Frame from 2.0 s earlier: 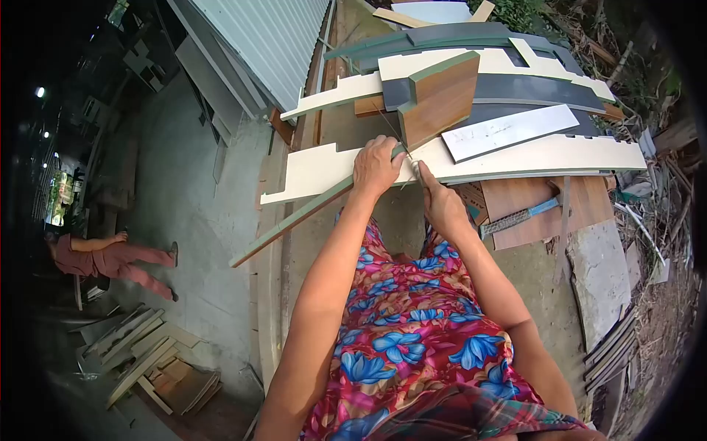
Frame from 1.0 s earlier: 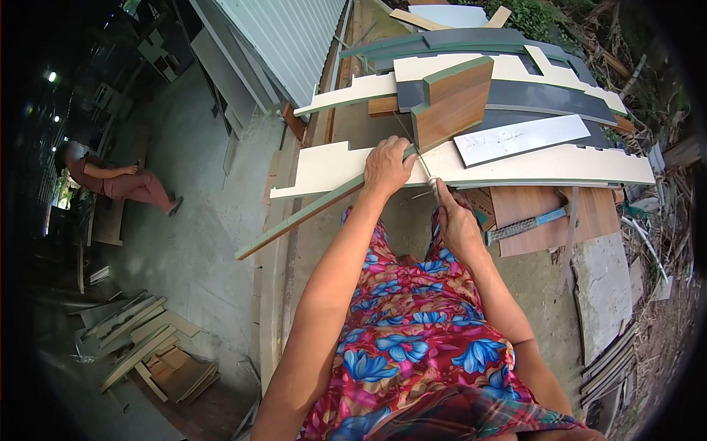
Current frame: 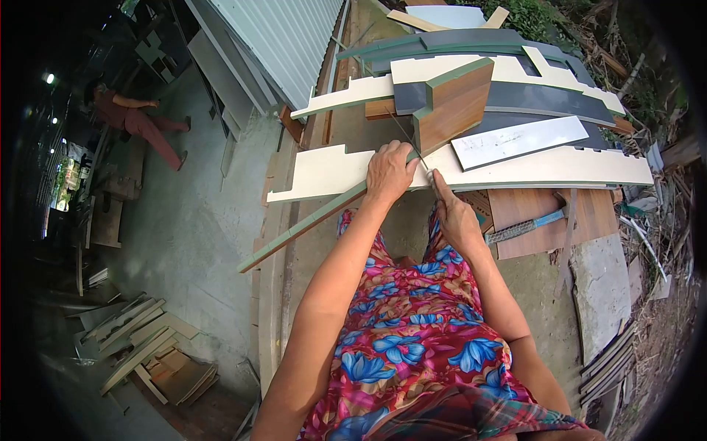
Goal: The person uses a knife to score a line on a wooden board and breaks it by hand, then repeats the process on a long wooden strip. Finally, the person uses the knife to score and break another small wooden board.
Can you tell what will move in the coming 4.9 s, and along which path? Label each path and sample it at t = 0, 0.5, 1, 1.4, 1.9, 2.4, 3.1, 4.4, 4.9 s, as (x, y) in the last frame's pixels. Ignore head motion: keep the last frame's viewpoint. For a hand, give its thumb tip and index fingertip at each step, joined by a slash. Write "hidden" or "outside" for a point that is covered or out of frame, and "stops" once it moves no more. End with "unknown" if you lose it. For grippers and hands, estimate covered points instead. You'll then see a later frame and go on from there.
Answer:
thin-bladed knife: (424, 164) (421, 159) (420, 159) (427, 170) (424, 168) (422, 163) (423, 165) (430, 176) (436, 184)
right hand: (444, 203)/(439, 171) (438, 195)/(432, 164) (439, 194)/(432, 164) (444, 210)/(440, 177) (444, 208)/(437, 175) (442, 200)/(436, 171) (441, 199)/(436, 169) (447, 224)/(444, 186) (456, 235)/(451, 198)

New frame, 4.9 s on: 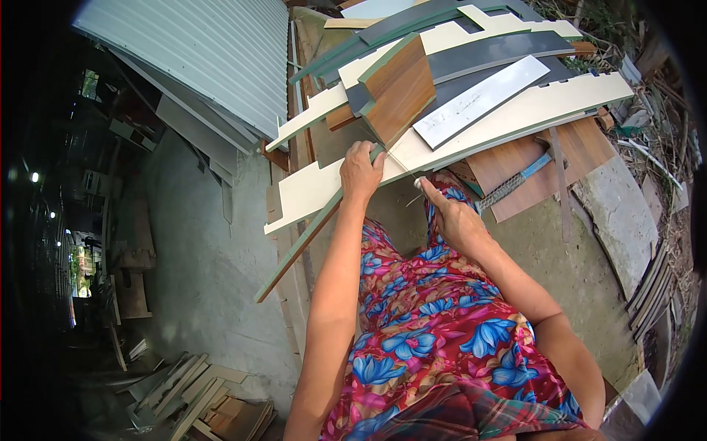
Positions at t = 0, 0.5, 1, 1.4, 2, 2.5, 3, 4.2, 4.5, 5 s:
thin-bladed knife: (407, 171) (397, 163) (399, 165) (391, 155) (402, 168) (401, 165) (400, 165) (394, 160) (419, 182) (419, 182)
right hand: (442, 213)/(425, 179) (426, 197)/(412, 166) (431, 202)/(415, 170) (419, 190)/(404, 157) (434, 205)/(419, 172) (430, 201)/(416, 169) (430, 202)/(415, 169) (424, 193)/(409, 160) (451, 227)/(440, 191) (459, 222)/(446, 193)

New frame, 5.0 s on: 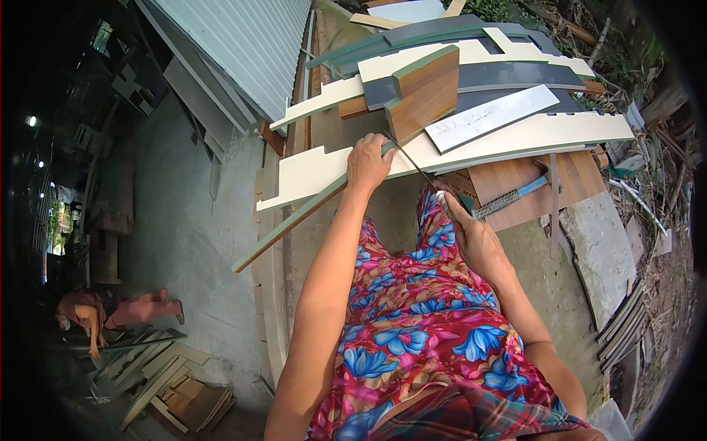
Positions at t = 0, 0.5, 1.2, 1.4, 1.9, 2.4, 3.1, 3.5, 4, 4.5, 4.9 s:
thin-bladed knife: (426, 180) (391, 142) (405, 158) (423, 182) (398, 148) (423, 180) (409, 163) (413, 169) (397, 149) (421, 174) (396, 150)
right hand: (459, 224)/(450, 195) (409, 162)/(398, 138) (426, 189)/(418, 161) (451, 227)/(444, 193) (417, 172)/(407, 148) (450, 221)/(440, 191) (434, 194)/(422, 165) (438, 206)/(428, 175) (418, 173)/(407, 147) (448, 213)/(437, 183) (419, 179)/(409, 152)

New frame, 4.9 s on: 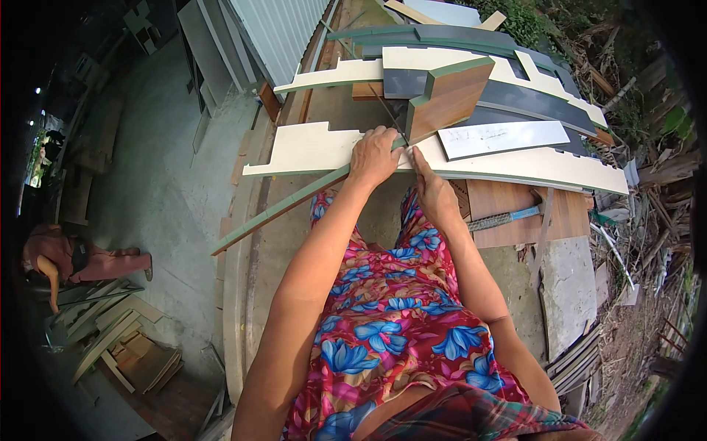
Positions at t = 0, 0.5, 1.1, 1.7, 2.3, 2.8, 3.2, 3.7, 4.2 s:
thin-bladed knife: (405, 144) (420, 171) (418, 172) (420, 173) (419, 172) (420, 173) (423, 176) (412, 156) (408, 147)
right hand: (421, 179)/(418, 150) (438, 217)/(437, 185) (435, 222)/(435, 188) (433, 223)/(438, 192) (435, 222)/(436, 192) (434, 224)/(437, 194) (436, 224)/(435, 192) (427, 194)/(423, 161) (422, 183)/(420, 151)

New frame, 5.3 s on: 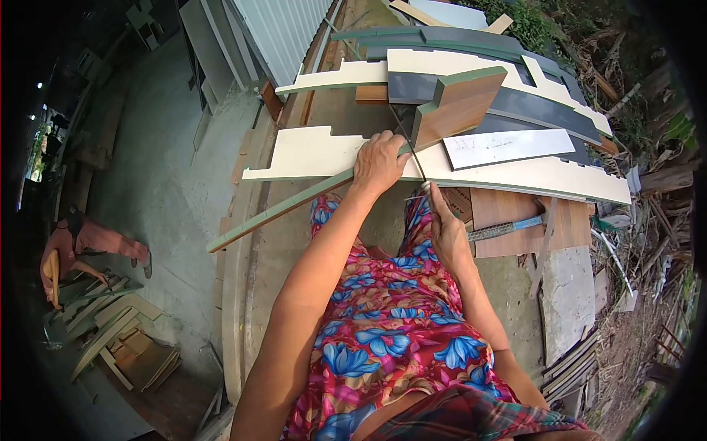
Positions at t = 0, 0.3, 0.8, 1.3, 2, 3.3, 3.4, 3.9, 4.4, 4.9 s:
thin-bladed knife: (422, 173) (414, 155) (420, 168) (421, 173) (413, 154) (415, 153) (421, 169) (414, 150) (416, 157) (426, 179)
right hand: (438, 215)/(435, 184) (428, 190)/(426, 160) (433, 208)/(433, 175) (433, 211)/(434, 179) (426, 188)/(426, 156) (427, 191)/(428, 160) (432, 210)/(433, 178) (425, 183)/(426, 154) (430, 190)/(430, 160) (439, 223)/(438, 191)

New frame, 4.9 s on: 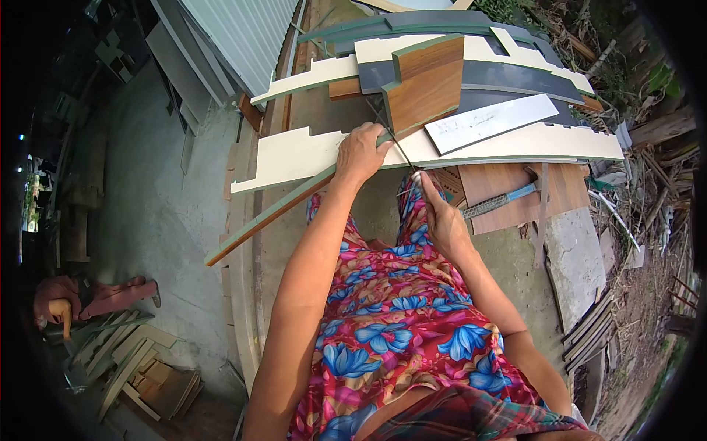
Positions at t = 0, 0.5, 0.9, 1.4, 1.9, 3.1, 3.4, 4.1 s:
thin-bladed knife: (410, 164) (407, 162) (393, 139) (408, 162) (409, 166) (394, 141) (415, 169) (411, 166)
right hand: (430, 206)/(424, 173) (426, 206)/(424, 172) (411, 168)/(404, 139) (428, 205)/(425, 173) (427, 210)/(426, 176) (413, 173)/(408, 143) (435, 213)/(431, 180) (432, 211)/(429, 176)

